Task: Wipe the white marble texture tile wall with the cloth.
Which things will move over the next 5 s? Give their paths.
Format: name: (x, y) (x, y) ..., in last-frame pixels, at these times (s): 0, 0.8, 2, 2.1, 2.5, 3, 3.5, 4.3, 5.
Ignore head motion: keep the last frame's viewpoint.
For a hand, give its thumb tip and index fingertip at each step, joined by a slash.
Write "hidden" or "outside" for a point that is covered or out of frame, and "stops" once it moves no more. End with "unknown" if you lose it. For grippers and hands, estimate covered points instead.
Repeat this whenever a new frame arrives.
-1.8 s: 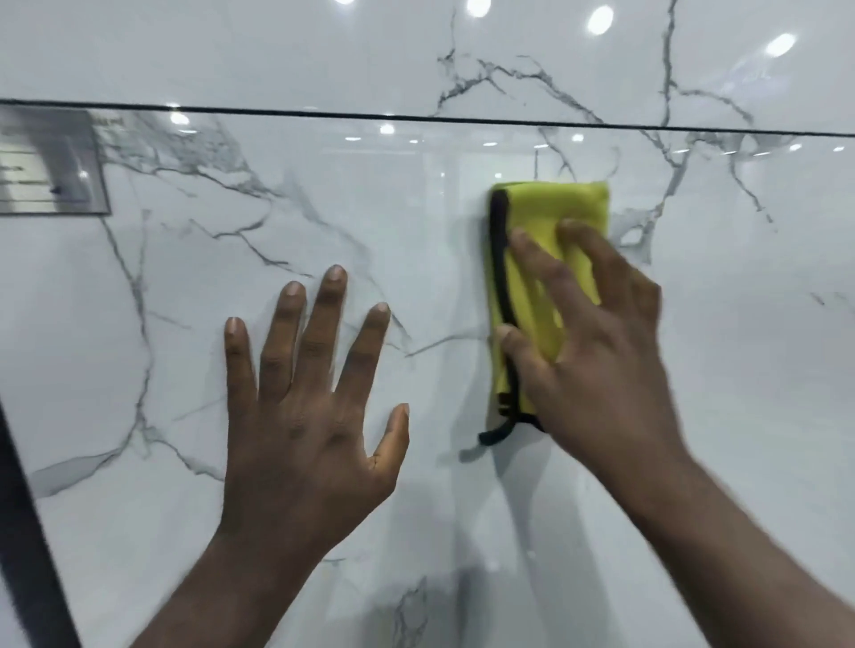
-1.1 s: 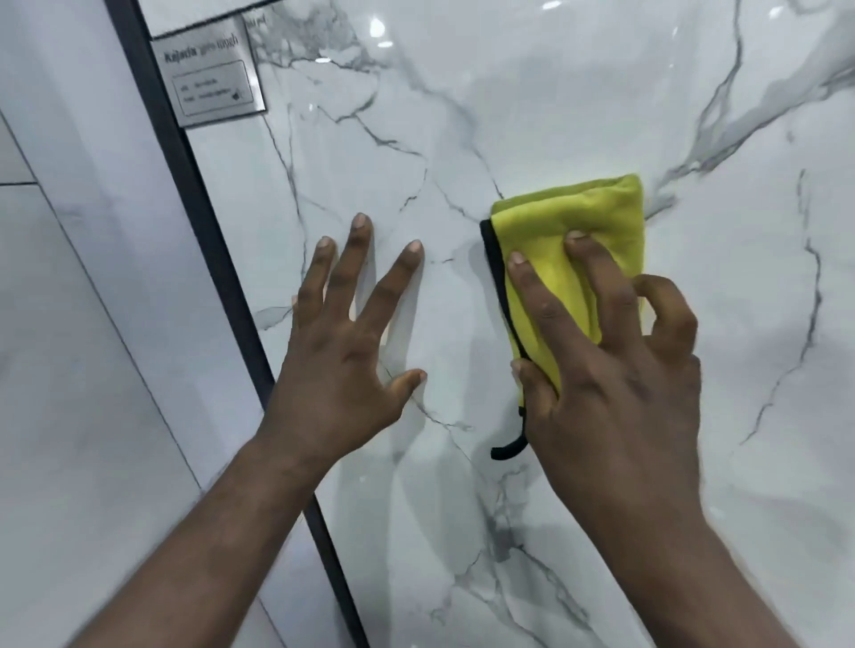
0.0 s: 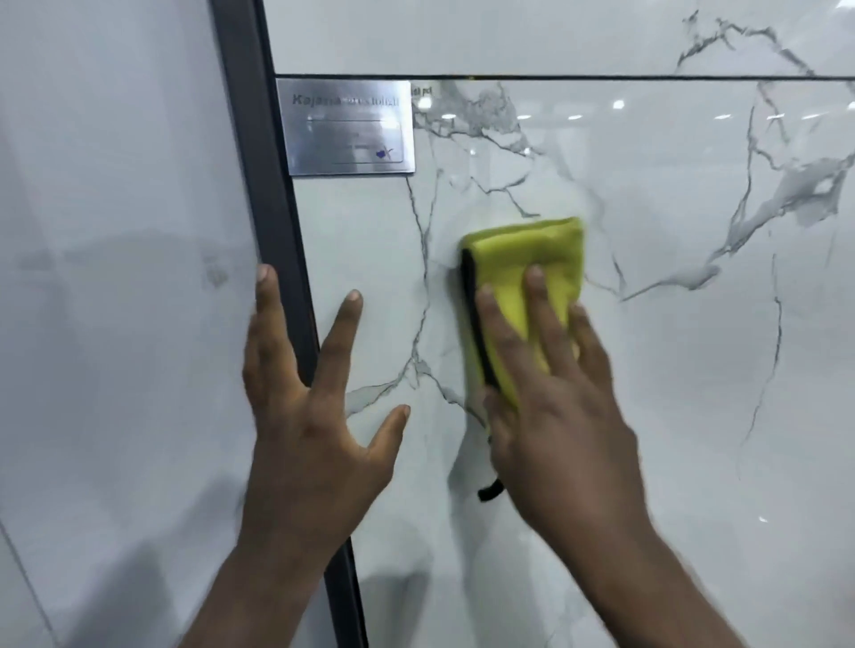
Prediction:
yellow cloth with black trim: (524, 318) (409, 393) (424, 374) (382, 398) (435, 395) (489, 391) (574, 431) (793, 363) outside
left hand: (395, 406)/(345, 298) (339, 469)/(277, 327) (318, 477)/(278, 337) (317, 475)/(277, 337) (316, 468)/(321, 348) (378, 465)/(347, 345) (487, 430)/(486, 323) (712, 351)/(717, 278) (779, 360)/(791, 291)
right hand: (486, 399)/(483, 294) (390, 450)/(398, 349) (372, 433)/(401, 346) (343, 461)/(360, 376) (393, 452)/(421, 367) (451, 462)/(475, 379) (529, 474)/(565, 391) (744, 396)/(810, 317) outside

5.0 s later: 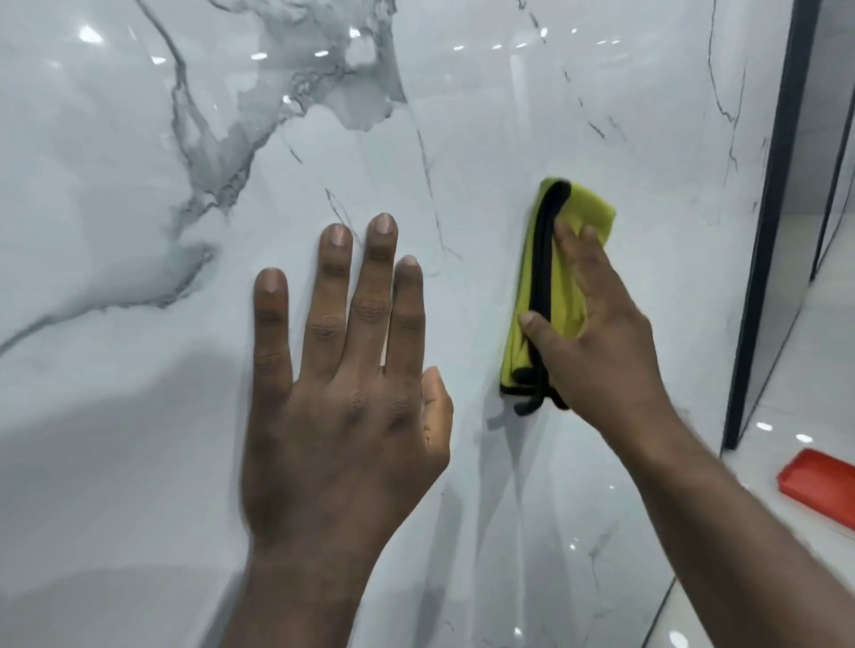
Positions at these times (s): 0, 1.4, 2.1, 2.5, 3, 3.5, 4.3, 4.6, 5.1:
yellow cloth with black trim: (556, 291) (657, 185) (667, 214) (671, 229) (704, 209) (728, 183) (727, 159) (760, 124) (764, 146)
left hand: (413, 355)/(385, 249) (608, 192)/(591, 123) (597, 214)/(592, 142) (595, 220)/(594, 156) (679, 159)/(675, 111) (670, 174)/(666, 124) (714, 148)/(707, 106) (735, 126)/(731, 86) (750, 121)/(745, 88)
right hand: (522, 314)/(557, 214) (621, 232)/(660, 137) (641, 240)/(671, 162) (641, 256)/(672, 177) (682, 227)/(713, 156) (706, 202)/(736, 140) (709, 197)/(731, 131) (736, 157)/(764, 91) (750, 181)/(766, 122)

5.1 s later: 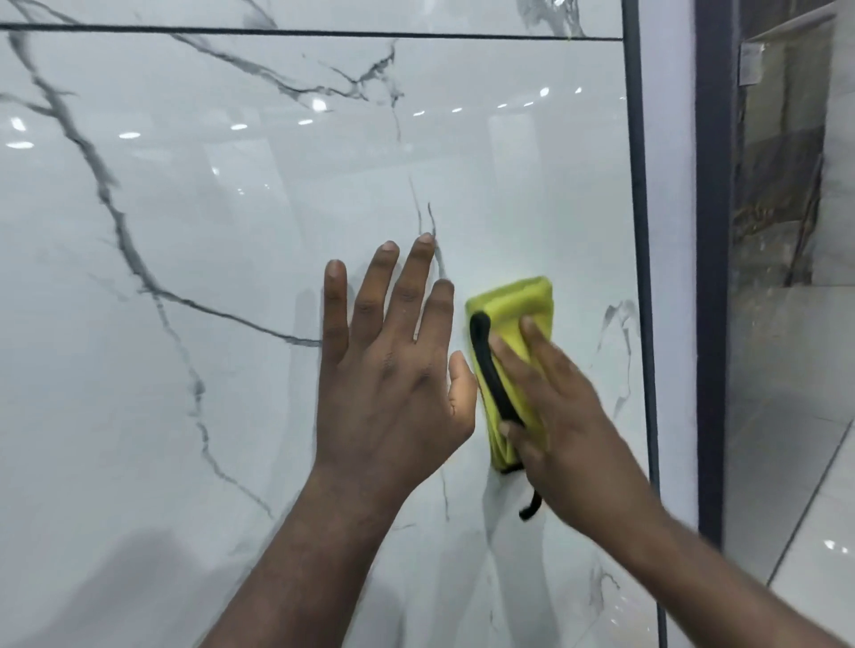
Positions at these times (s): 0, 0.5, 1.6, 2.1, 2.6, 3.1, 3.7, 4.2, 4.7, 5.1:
yellow cloth with black trim: (514, 371) (563, 377) (604, 383) (583, 415) (575, 401) (574, 411) (556, 452) (570, 429) (535, 371) (518, 316)
left hand: (437, 344)/(424, 279) (467, 371)/(463, 295) (491, 410)/(505, 338) (491, 411)/(500, 341) (488, 410)/(496, 341) (488, 411)/(496, 341) (486, 406)/(493, 344) (492, 393)/(492, 323) (437, 357)/(425, 294) (414, 363)/(412, 295)
right hand: (507, 429)/(498, 336) (546, 405)/(558, 321) (583, 406)/(601, 336) (568, 432)/(595, 362) (549, 413)/(595, 353) (588, 421)/(598, 376) (559, 459)/(559, 424) (567, 429)/(587, 380) (516, 398)/(530, 335) (490, 371)/(503, 301)

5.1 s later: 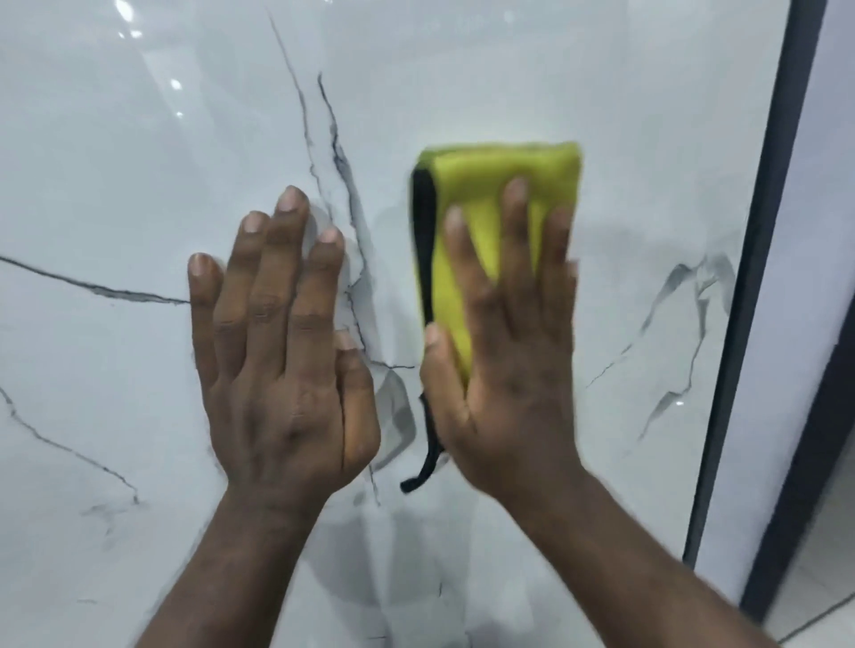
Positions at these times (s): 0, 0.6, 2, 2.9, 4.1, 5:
yellow cloth with black trim: (492, 274) (358, 442) (448, 521) (104, 527) (37, 490) (88, 607)
left hand: (314, 328)/(302, 234) (180, 422)/(108, 321) (199, 447)/(163, 365) outside outside outside
right hand: (441, 347)/(465, 250) (341, 443)/(354, 361) (450, 502)/(519, 453) (107, 518)/(100, 434) (49, 534)/outside (93, 602)/(130, 553)

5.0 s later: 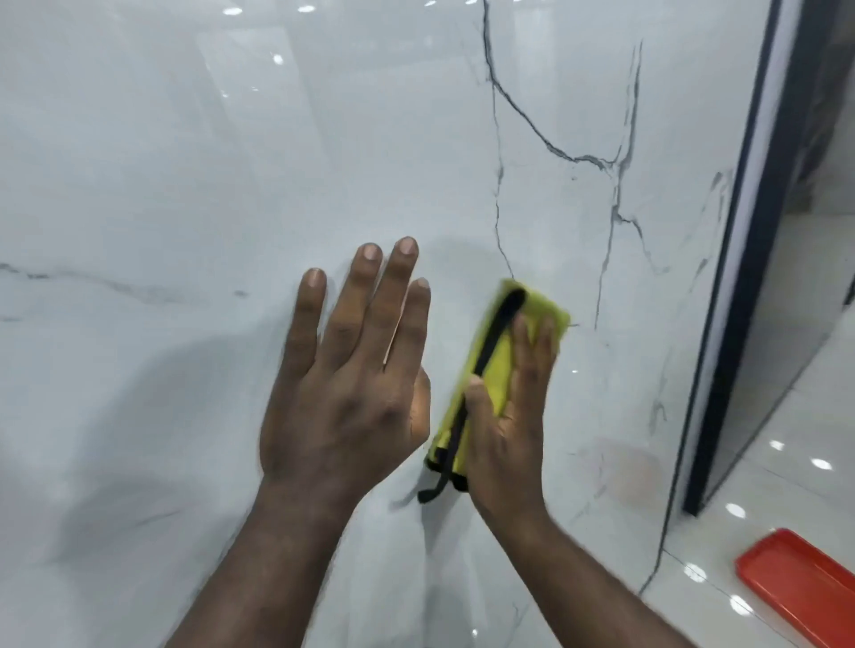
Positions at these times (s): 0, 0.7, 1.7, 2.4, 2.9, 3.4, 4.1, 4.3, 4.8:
yellow cloth with black trim: (496, 381) (530, 358) (547, 382) (524, 376) (443, 276) (224, 342) (427, 490) (455, 513) (448, 544)
left hand: (390, 346)/(404, 278) (414, 368)/(430, 323) (410, 367)/(434, 319) (415, 369)/(424, 320) (101, 471)/(80, 385) outside (273, 485)/(269, 418) (265, 489)/(261, 423) (265, 492)/(264, 419)
right hand: (495, 378)/(538, 325) (516, 342)/(562, 283) (519, 393)/(560, 333) (507, 366)/(557, 299) (405, 279)/(451, 183) (181, 410)/(152, 288) (406, 482)/(461, 412) (433, 511)/(488, 452) (437, 510)/(500, 466)

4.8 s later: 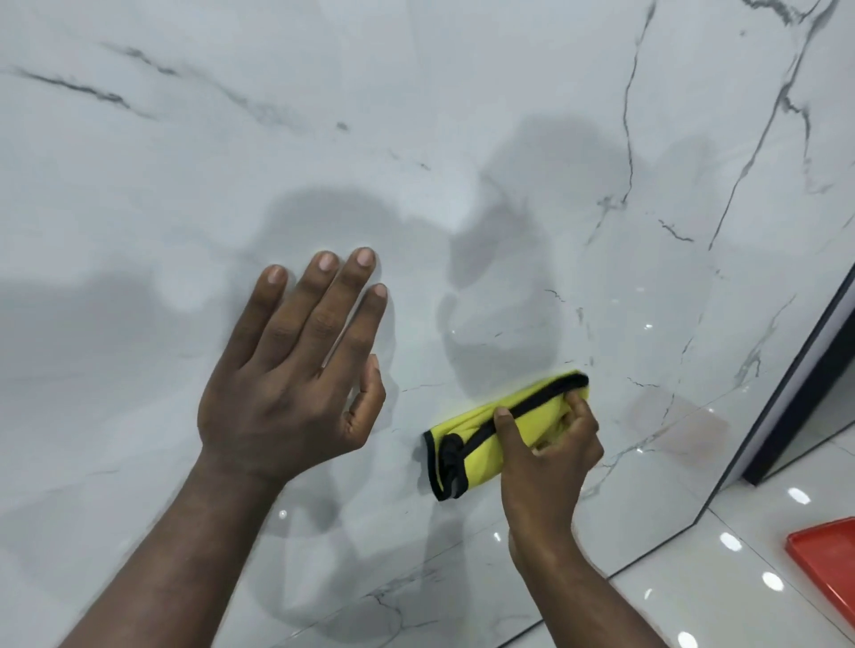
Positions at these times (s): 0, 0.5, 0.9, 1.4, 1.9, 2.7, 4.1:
yellow cloth with black trim: (505, 432) (451, 261) (286, 199) (300, 431) (392, 489) (112, 393) outside
left hand: (350, 344)/(355, 272) (118, 367)/(59, 276) outside (68, 420)/(45, 342) (192, 436)/(183, 375) outside outside
right hand: (499, 401)/(569, 372) (415, 281)/(446, 177) (260, 222)/(262, 67) (287, 426)/(329, 356) (383, 479)/(441, 442) (128, 447)/(59, 347) outside

